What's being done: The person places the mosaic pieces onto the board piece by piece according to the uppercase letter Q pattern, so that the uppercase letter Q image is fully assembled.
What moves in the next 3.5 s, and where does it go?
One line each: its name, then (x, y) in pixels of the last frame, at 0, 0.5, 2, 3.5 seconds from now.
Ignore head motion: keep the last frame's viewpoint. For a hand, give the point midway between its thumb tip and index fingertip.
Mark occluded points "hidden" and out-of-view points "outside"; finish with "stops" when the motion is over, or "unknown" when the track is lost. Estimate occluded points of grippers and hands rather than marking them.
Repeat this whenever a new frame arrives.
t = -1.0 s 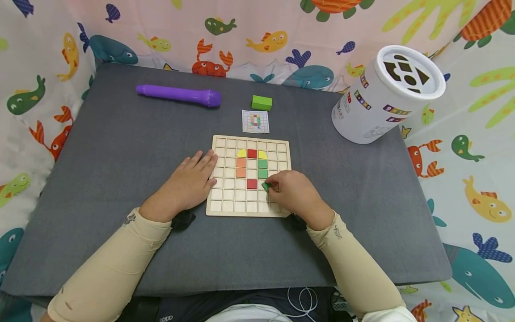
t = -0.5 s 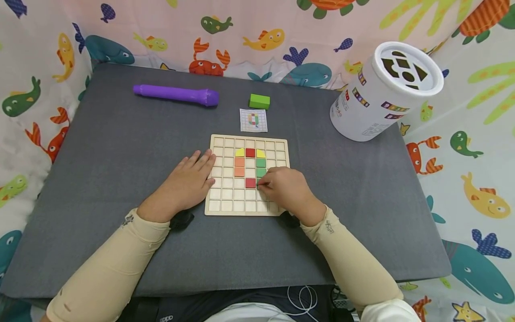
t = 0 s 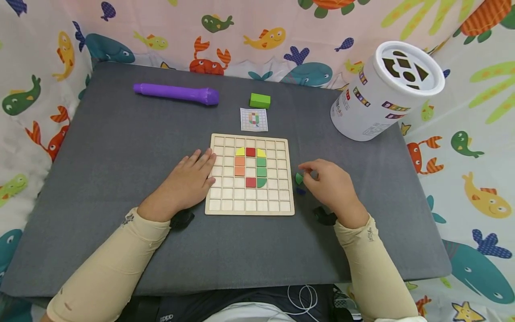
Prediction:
green quarter-circle mosaic piece: (299, 178) (297, 177) (257, 178) (240, 182)
right hand: (301, 173) (299, 181) (264, 180) (295, 172)

